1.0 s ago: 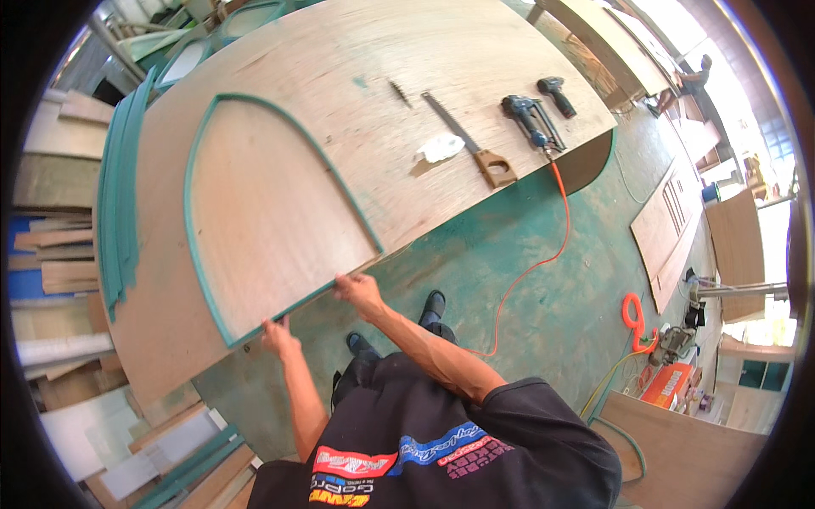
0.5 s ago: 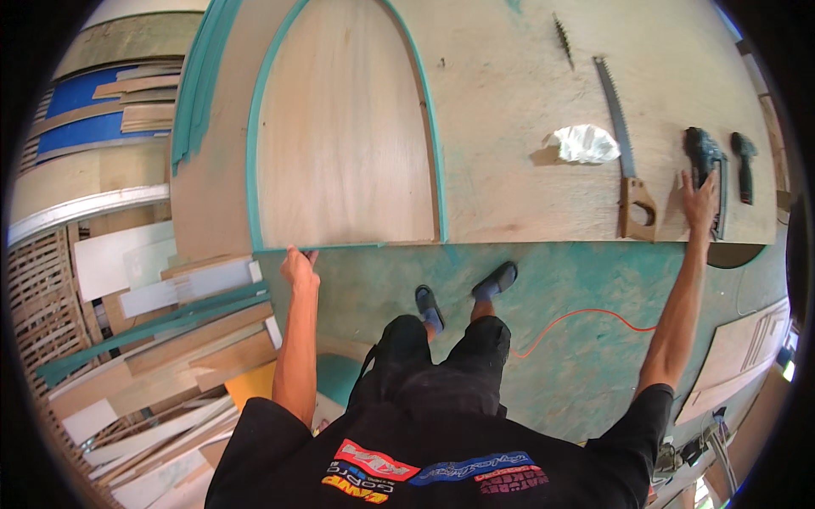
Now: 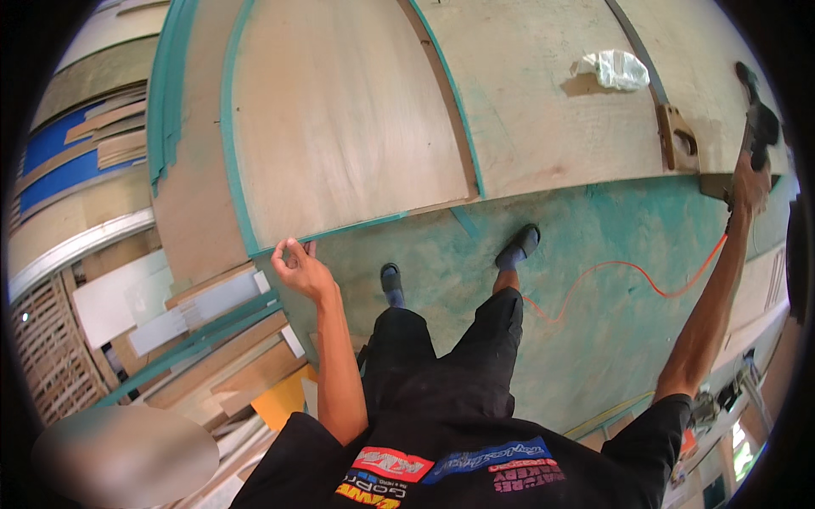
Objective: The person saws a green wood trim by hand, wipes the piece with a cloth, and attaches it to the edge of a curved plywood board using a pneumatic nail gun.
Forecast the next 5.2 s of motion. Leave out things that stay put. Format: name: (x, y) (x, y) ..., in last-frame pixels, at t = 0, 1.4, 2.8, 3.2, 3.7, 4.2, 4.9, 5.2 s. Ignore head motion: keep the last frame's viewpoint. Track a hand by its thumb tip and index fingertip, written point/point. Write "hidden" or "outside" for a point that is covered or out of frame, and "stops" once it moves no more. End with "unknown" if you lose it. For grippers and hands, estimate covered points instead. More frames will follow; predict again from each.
blue pneumatic nail gun: (760, 132) (419, 246) (305, 261) (302, 260) (298, 262) (296, 265) (305, 258) (305, 259)
short straight green wood trim: (331, 232) (338, 204) (326, 213) (326, 211) (327, 212) (323, 212) (332, 207) (330, 208)
left hand: (291, 240)/(280, 242) (311, 227)/(321, 211) (329, 223)/(328, 206) (327, 222)/(327, 206) (327, 224)/(328, 207) (326, 224)/(328, 208) (327, 220)/(329, 204) (323, 218)/(329, 202)
right hand: (745, 153)/(761, 155) (399, 249)/(400, 246) (299, 271)/(307, 254) (296, 269)/(306, 248) (296, 266)/(303, 251) (293, 274)/(302, 256) (302, 267)/(311, 252) (302, 266)/(311, 250)

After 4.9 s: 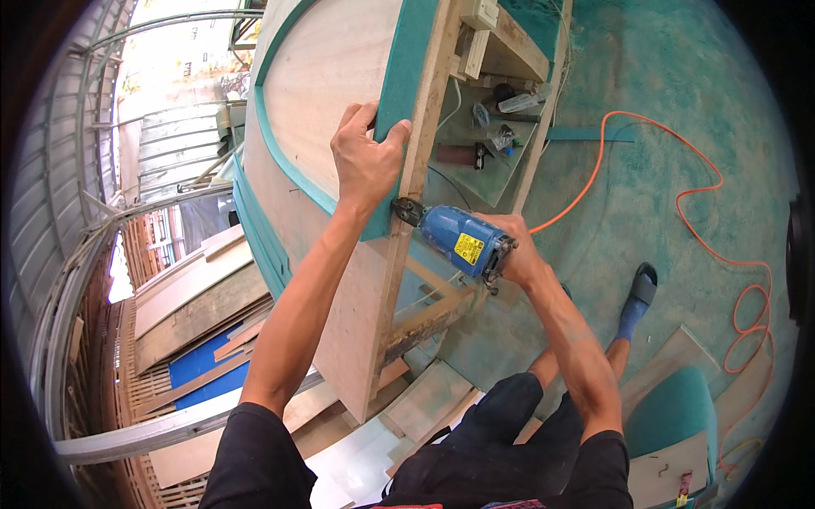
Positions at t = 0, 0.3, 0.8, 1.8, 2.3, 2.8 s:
blue pneumatic nail gun: (457, 238) (460, 242) (457, 248) (483, 169) (477, 183) (471, 196)
short straight green wood trim: (396, 104) (395, 107) (396, 107) (399, 124) stops
left hand: (408, 124)/(394, 109) (399, 122)/(393, 108) (397, 120)/(391, 109) (427, 34)/(405, 27) stops
right hand: (466, 257)/(455, 221) (466, 259)/(455, 220) (466, 265)/(455, 225) (488, 197)/(477, 155) (484, 204)/(473, 159) (482, 215)/(470, 172)

